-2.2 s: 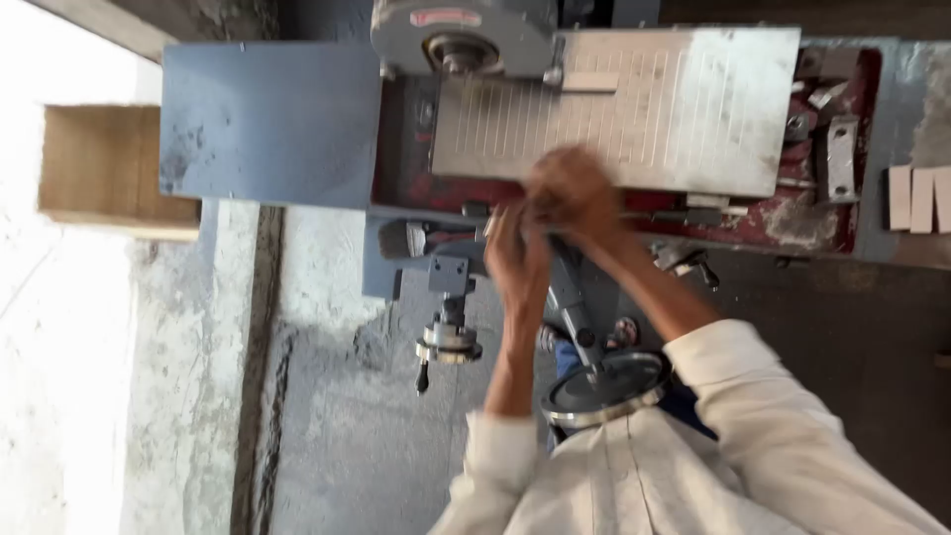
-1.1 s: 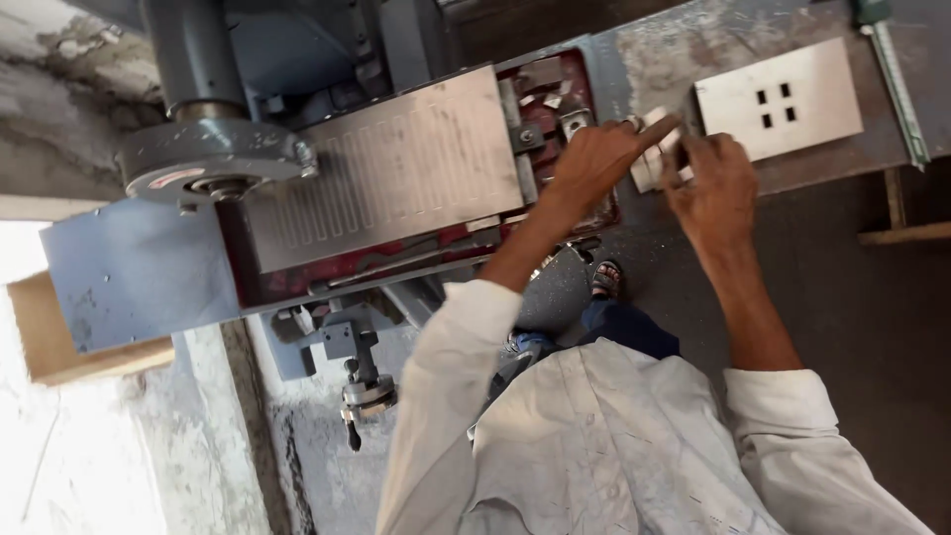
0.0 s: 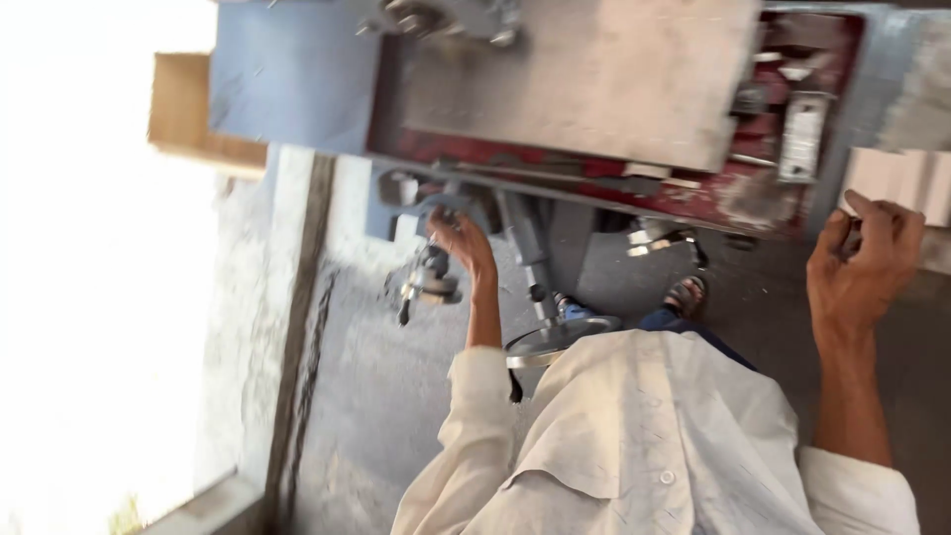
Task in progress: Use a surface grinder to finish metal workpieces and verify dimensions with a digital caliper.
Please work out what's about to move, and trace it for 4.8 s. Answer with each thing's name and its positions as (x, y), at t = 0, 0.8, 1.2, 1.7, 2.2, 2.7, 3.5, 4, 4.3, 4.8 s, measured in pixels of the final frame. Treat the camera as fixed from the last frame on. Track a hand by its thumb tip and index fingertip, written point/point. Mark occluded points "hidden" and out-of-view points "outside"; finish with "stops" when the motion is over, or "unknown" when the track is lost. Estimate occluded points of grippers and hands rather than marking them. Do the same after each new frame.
small rectangular steel block: (862, 178) (862, 178) (862, 178) (862, 178) (862, 178) (862, 178) (876, 202) (678, 224) (587, 217) (562, 208)
olive-brown rag: (443, 220) (536, 204) (630, 90) (630, 90) (419, 132) (473, 221) (467, 205) (451, 229) stops
large chrome-rimmed handwheel: (557, 342) (557, 342) (529, 349) (520, 353) (537, 360) (524, 364) stops
grinder table with magnetic chuck: (576, 77) (576, 77) (576, 77) (548, 99) (603, 108) (588, 117) stops
left hand: (465, 210)/(447, 202) (557, 268)/(566, 245) (455, 350)/(505, 377) (592, 355)/(583, 374) (480, 363)/(483, 365) (488, 256)/(485, 254) (470, 211)/(467, 214) (683, 160)/(748, 185) (568, 172)/(640, 134) (408, 189)/(429, 151)
right hand: (846, 212)/(850, 198) (546, 222)/(549, 192) (638, 114)/(641, 89) (625, 84)/(651, 68) (456, 174)/(427, 142) (476, 257)/(478, 241) (849, 249)/(906, 148) (678, 283)/(675, 177) (595, 277)/(593, 236) (562, 225)/(553, 213)

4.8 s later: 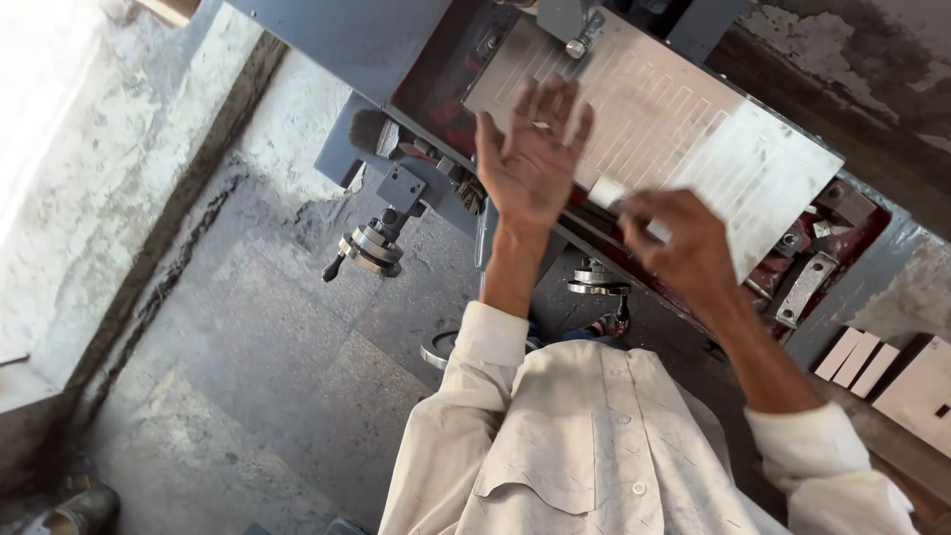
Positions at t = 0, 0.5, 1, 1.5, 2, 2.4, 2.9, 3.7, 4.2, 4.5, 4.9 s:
small rectangular steel block: (624, 205) (642, 94) (634, 93) (635, 89) hidden hidden hidden hidden hidden hidden hidden
large chrome-rimmed handwheel: (453, 346) (489, 349) (493, 350) (496, 345) (493, 320) (481, 318) (488, 323) stops
small chrome handwheel with black handle: (599, 281) (599, 281) (599, 281) (599, 281) (599, 281) (590, 257) (590, 252) (587, 251) (587, 251) (588, 249) (669, 269)
left hand: (480, 115)/(538, 85) (480, 303)/(480, 310) (468, 317)/(467, 324) (494, 319)/(488, 333) (492, 292)/(479, 313) (483, 292)/(470, 316) (483, 293)/(472, 310) (481, 297)/(469, 319) (479, 298)/(470, 319) (481, 298)/(468, 320) (444, 310)/(441, 310)
right hand: (622, 222)/(618, 208) (641, 113)/(657, 81) (633, 108)/(648, 80) (450, 156)/(468, 131) unknown

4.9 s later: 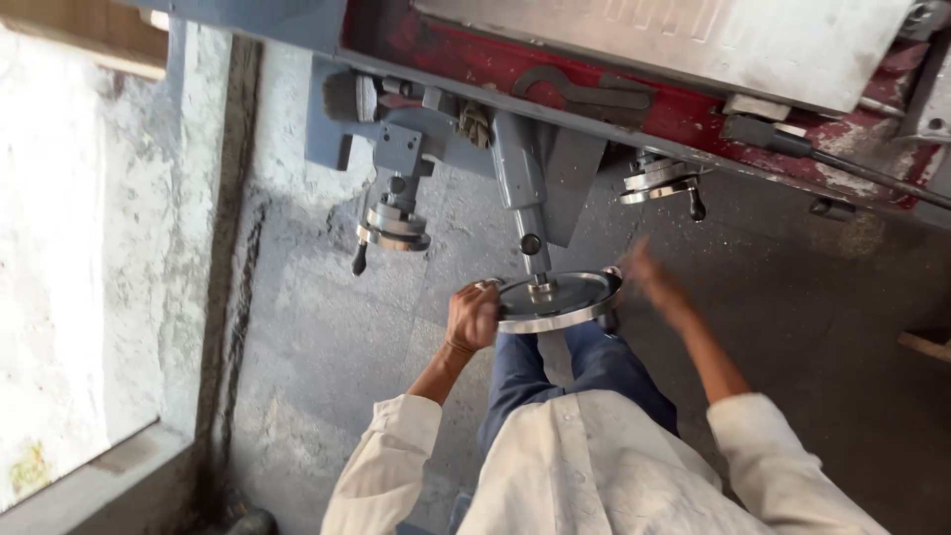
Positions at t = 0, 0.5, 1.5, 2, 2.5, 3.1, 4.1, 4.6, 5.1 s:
large chrome-rimmed handwheel: (547, 300) (576, 306) (690, 326) (682, 299) (686, 299) (696, 290) (703, 278) (718, 279) (704, 278)
small chrome handwheel with black handle: (392, 232) (410, 237) (498, 258) (478, 234) (483, 225) (489, 222) (499, 222) (512, 220) (501, 222)
grinder table with magnetic chuck: (661, 33) (661, 33) outside outside outside outside outside outside outside
left hand: (494, 301)/(492, 301) (403, 245)/(362, 218) (484, 267)/(479, 282) (472, 249)/(499, 233) (520, 251)/(528, 238) (512, 226)/(510, 213) (458, 206)/(466, 206) (478, 195)/(485, 196) (478, 205)/(510, 227)
right hand: (644, 238)/(635, 260) (519, 337)/(522, 338) (604, 329)/(611, 334) (702, 311)/(714, 309) (714, 302)/(716, 311) (597, 309)/(608, 325) (755, 299)/(761, 306) (633, 308)/(640, 326) (615, 295)/(627, 282)

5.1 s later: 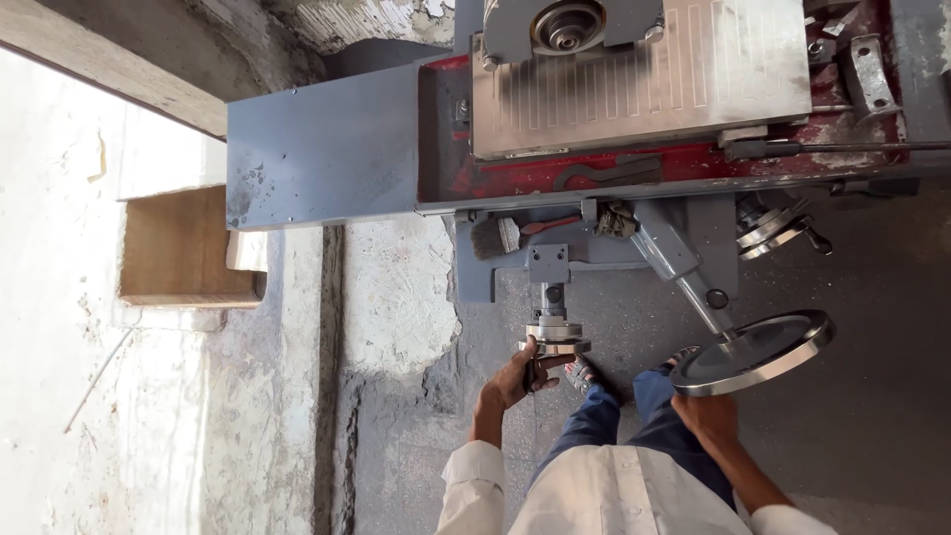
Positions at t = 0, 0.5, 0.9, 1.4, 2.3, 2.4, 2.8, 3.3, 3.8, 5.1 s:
large chrome-rimmed handwheel: (750, 352) (745, 346) (751, 343) (747, 344) (761, 352) (758, 346) (747, 345) (751, 347) (773, 349) (759, 343)
grinder table with magnetic chuck: (639, 77) (586, 77) (574, 73) (630, 65) (581, 70) (588, 66) (618, 70) (605, 75) (597, 68) (582, 69)
left hand: (525, 336)/(557, 350) (532, 356)/(562, 339) (580, 354)/(568, 337) (582, 352)/(569, 336) (560, 341)/(535, 335) (538, 339)/(529, 334) (524, 324)/(550, 329) (515, 325)/(533, 343) (551, 341)/(523, 342) (600, 338)/(575, 330)
right hand: (675, 390)/(682, 375) (770, 366)/(778, 375) (673, 394)/(682, 406) (705, 369)/(716, 356) (673, 394)/(683, 404) (684, 404)/(692, 406) (710, 355)/(724, 350) (804, 337)/(812, 344) (685, 388)/(706, 415) (674, 387)/(689, 410)

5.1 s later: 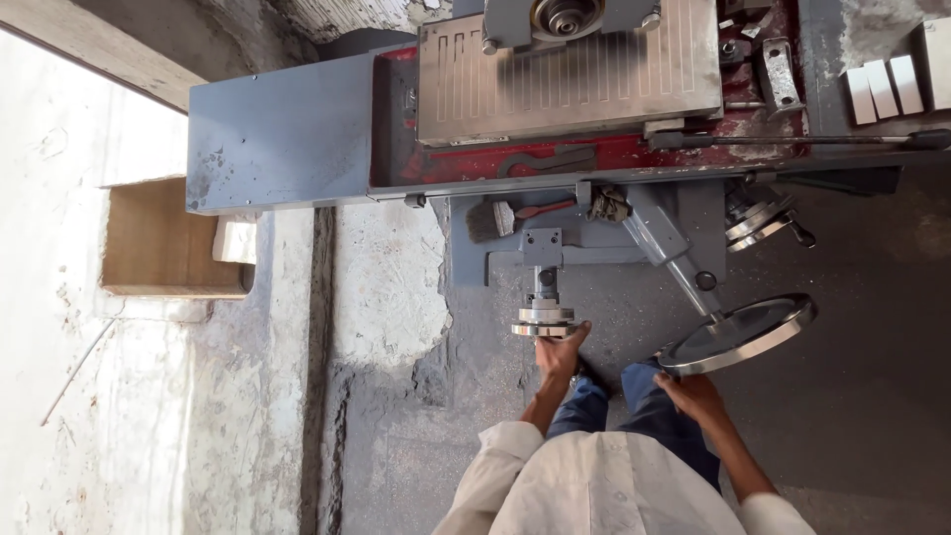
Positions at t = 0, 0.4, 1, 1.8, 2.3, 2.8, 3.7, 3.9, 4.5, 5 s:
grinder table with magnetic chuck: (568, 68) (589, 71) (634, 63) (590, 55) (614, 64) (595, 68) (626, 62) (629, 62) (564, 64) (593, 61)
left hand: (585, 329)/(560, 322) (572, 347)/(564, 336) (578, 345)/(562, 337) (532, 338)/(512, 330) (525, 319)/(546, 325) (514, 321)/(534, 330) (513, 323)/(556, 327) (536, 330)/(554, 331) (570, 326)/(550, 322) (510, 344)/(518, 343)
right hand: (655, 378)/(671, 399) (778, 340)/(794, 355) (683, 360)/(694, 358) (689, 396)/(694, 388) (668, 376)/(678, 374) (790, 348)/(806, 353) (699, 362)/(700, 342) (668, 391)/(676, 397) (655, 382)/(662, 390) (777, 337)/(788, 341)

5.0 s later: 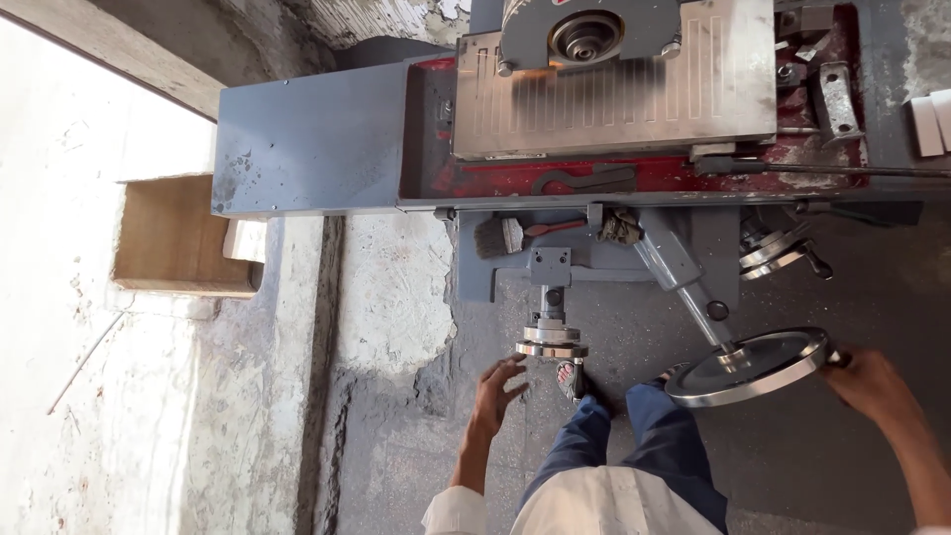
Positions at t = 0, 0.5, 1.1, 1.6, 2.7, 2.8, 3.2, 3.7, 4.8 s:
grinder table with magnetic chuck: (614, 83) (636, 99) (596, 92) (634, 93) (575, 80) (585, 74) (626, 77) (640, 79) (636, 78)
left hand: (522, 366)/(529, 364) (592, 365)/(584, 360) (566, 357)/(549, 348) (526, 337)/(542, 346) (535, 338)/(567, 351) (545, 348)/(570, 353) (541, 355)/(565, 342) (579, 362)/(582, 360) (518, 336)/(531, 340)
right hand: (796, 369)/(807, 374) (680, 404)/(687, 400) (665, 416)/(677, 435) (781, 367)/(792, 367) (669, 386)/(685, 403) (671, 393)/(687, 407) (765, 353)/(769, 346) (689, 386)/(705, 382) (802, 359)/(811, 364)

